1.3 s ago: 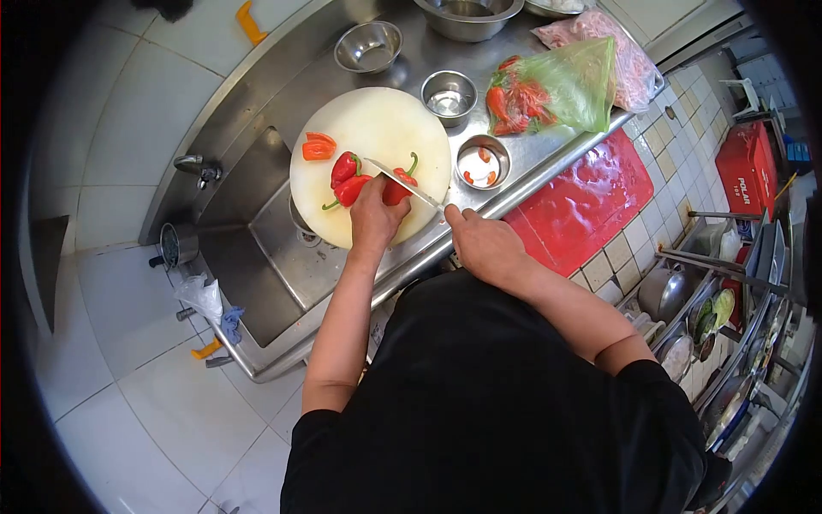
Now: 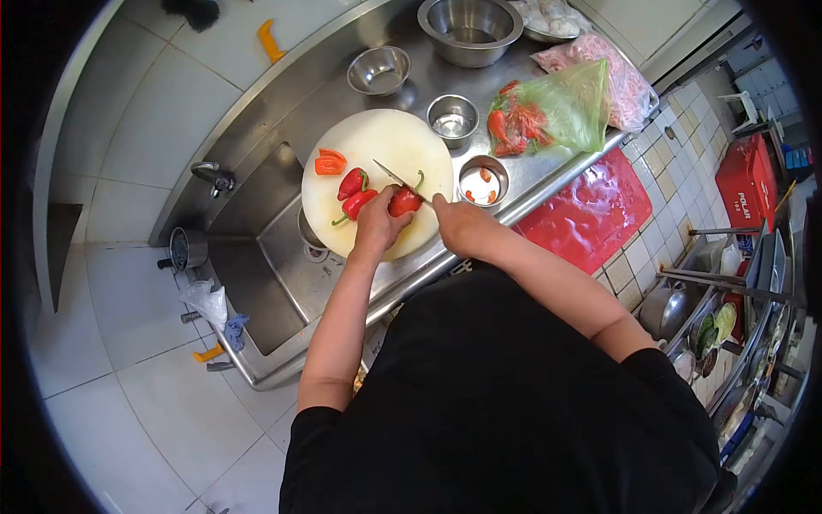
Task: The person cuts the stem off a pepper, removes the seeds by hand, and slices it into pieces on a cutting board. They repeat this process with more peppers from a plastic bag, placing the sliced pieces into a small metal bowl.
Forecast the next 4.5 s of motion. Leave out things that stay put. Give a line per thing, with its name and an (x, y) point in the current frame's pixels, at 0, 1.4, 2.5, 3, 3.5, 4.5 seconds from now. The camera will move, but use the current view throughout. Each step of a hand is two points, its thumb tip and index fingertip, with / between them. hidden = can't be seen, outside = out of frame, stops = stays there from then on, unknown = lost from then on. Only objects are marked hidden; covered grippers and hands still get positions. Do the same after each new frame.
cleaver with wooden handle: (414, 191) (427, 207) (473, 182) (398, 146) (377, 151) (382, 154)
red pepper: (405, 202) (395, 217) (380, 202) (358, 208) (340, 245) (377, 225)
left hand: (413, 218)/(398, 193) (411, 228)/(380, 212) (395, 217)/(361, 186) (392, 219)/(335, 198) (370, 243)/(318, 248) (399, 233)/(379, 215)
right hand: (448, 223)/(445, 213) (462, 235)/(464, 227) (509, 222)/(510, 210) (443, 166)/(435, 151) (420, 166)/(413, 157) (407, 210)/(406, 205)

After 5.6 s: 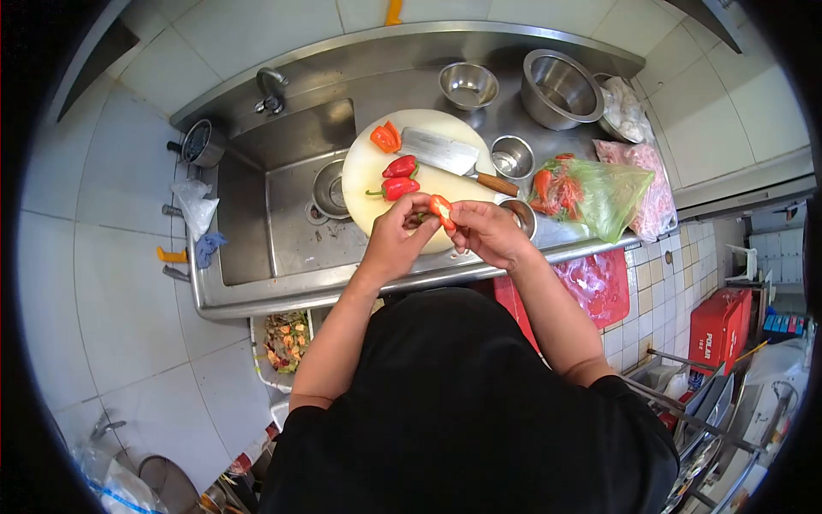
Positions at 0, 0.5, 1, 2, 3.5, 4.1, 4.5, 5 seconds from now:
cleaver with wooden handle: (450, 155) (450, 155) (450, 155) (450, 155) (481, 198) (482, 231) (478, 236) (469, 245)
red pepper: (410, 215) (410, 215) (410, 215) (410, 215) (419, 216) (423, 212) (429, 212) (429, 215)
pepper top with green stem: (442, 212) (457, 199) (438, 197) (452, 215) hidden hidden hidden hidden
left hand: (438, 220)/(436, 202) (453, 212)/(449, 213) (435, 200)/(433, 210) (433, 209)/(429, 225) (422, 235)/(418, 203) (436, 224)/(414, 193) (432, 228)/(421, 201) (432, 229)/(419, 208)
right hand: (455, 209)/(449, 219) (464, 213)/(465, 206) (465, 201)/(464, 201) (440, 221)/(449, 214) (490, 235)/(491, 230) (498, 265)/(498, 255) (501, 273)/(502, 265) (495, 281)/(497, 272)

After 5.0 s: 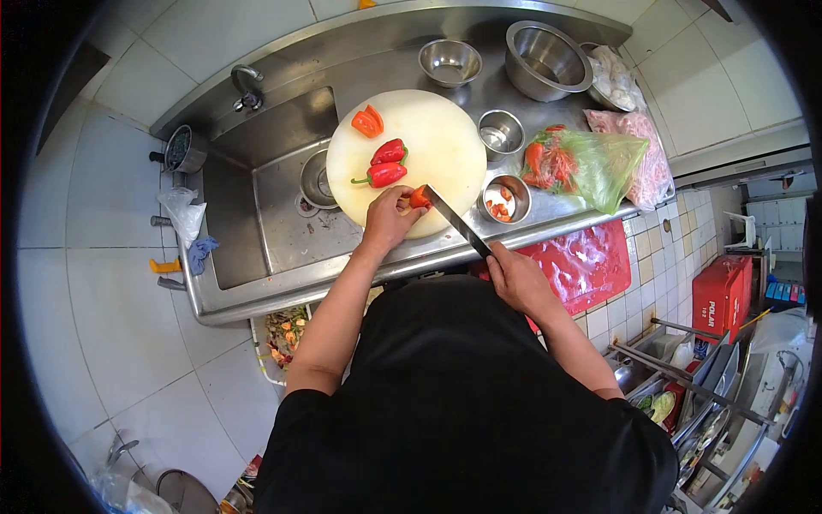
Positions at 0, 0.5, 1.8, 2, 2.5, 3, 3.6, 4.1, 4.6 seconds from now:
red pepper: (419, 198) (422, 197) (419, 187) (414, 195) (419, 189) (413, 190) stops
left hand: (423, 211)/(408, 192) (424, 213)/(410, 195) (419, 200)/(410, 198) (410, 198)/(406, 202) (419, 192)/(403, 197) (407, 193)/(398, 202) (397, 197)/(391, 206) (412, 188)/(399, 167) (413, 196)/(403, 183)
right hand: (492, 261)/(493, 252) (489, 264)/(492, 257) (491, 255)/(495, 251) (489, 254)/(493, 249) (487, 249)/(493, 246) (480, 247)/(486, 243) stops

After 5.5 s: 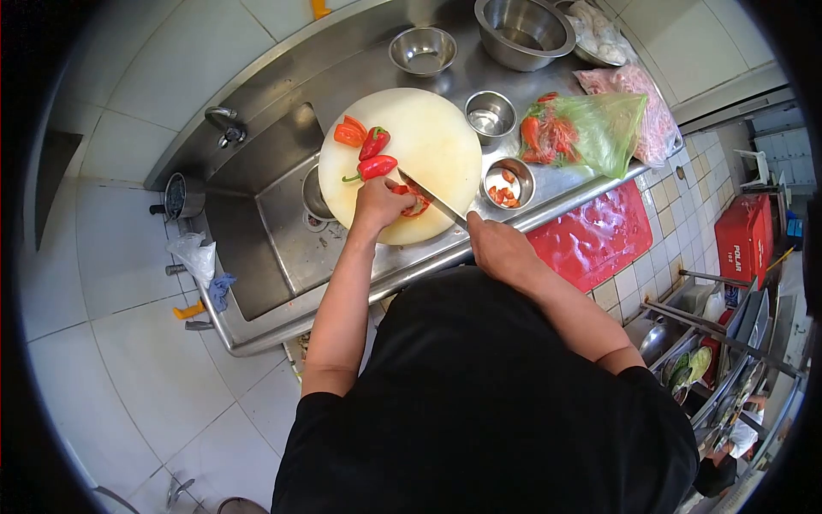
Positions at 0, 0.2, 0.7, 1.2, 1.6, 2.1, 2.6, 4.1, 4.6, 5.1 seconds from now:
red pepper: (411, 200) (411, 200) (411, 199) (397, 204) (395, 202) (394, 203) (392, 206) (399, 212) stops
left hand: (412, 201)/(396, 194) (412, 201)/(397, 194) (408, 201)/(397, 194) (390, 200)/(379, 195) (393, 201)/(380, 200) (393, 202)/(383, 196) (384, 204)/(375, 202) (397, 223)/(388, 209) stops
right hand: (479, 235)/(478, 228) (480, 234)/(477, 226) (477, 233)/(475, 225) (470, 228)/(478, 222) (464, 231)/(472, 225) (468, 236)/(475, 231) (463, 227)/(467, 237) (464, 229)/(473, 229) (460, 229)/(466, 238) (451, 229)/(456, 239)

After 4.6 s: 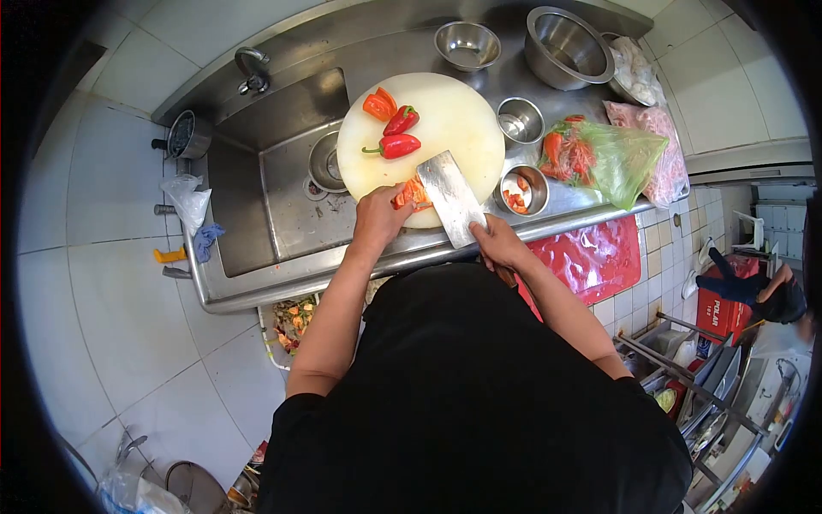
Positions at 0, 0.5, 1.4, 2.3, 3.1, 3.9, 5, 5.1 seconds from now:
cleaver with wooden handle: (455, 202) (446, 202) (471, 207) (504, 189) (502, 200) (502, 205) (265, 211) (295, 215)
red pepper: (412, 194) (411, 195) (425, 189) (423, 191) (423, 191) (423, 191) (209, 312) (209, 310)
left hand: (413, 204)/(402, 184) (413, 207)/(401, 187) (418, 198)/(420, 178) (267, 305)/(248, 298) (441, 156)/(429, 149) (423, 173)/(434, 160) (208, 326)/(202, 308) (207, 323)/(200, 307)
right hand: (470, 224)/(473, 235) (461, 222)/(463, 234) (492, 228)/(499, 238) (517, 211)/(512, 216) (513, 225)/(510, 233) (511, 229)/(509, 236) (307, 227)/(306, 214) (325, 221)/(328, 211)

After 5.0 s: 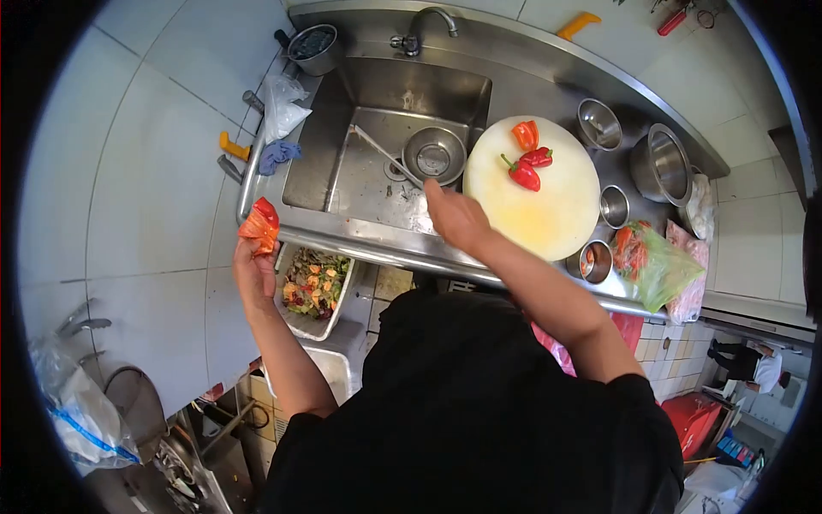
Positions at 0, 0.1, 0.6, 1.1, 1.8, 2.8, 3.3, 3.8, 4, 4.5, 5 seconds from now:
cleaver with wooden handle: (396, 163) (410, 183) (454, 180) (556, 253) (562, 260) (560, 263) (556, 259) (569, 253) (565, 251) (561, 252) (562, 239)
red pepper: (261, 226) (262, 224) (362, 189) (520, 217) (531, 212) (533, 217) (535, 219) (521, 206) (527, 209) (539, 213) (537, 209)
left hand: (255, 240)/(255, 218) (255, 236)/(253, 216) (354, 199)/(347, 177) (504, 215)/(511, 196) (518, 205)/(523, 196) (521, 209)/(528, 198) (522, 210)/(531, 201) (513, 200)/(514, 187) (518, 205)/(517, 193) (531, 215)/(531, 201) (530, 215)/(531, 200)
right hand: (431, 201)/(433, 189) (439, 205)/(441, 197) (484, 217)/(483, 194) (556, 287)/(559, 287) (572, 300)/(575, 302) (572, 299)/(577, 301) (572, 290)/(577, 292) (579, 287)/(584, 290) (569, 283)/(572, 288) (562, 280)/(561, 287) (563, 265)/(566, 270)

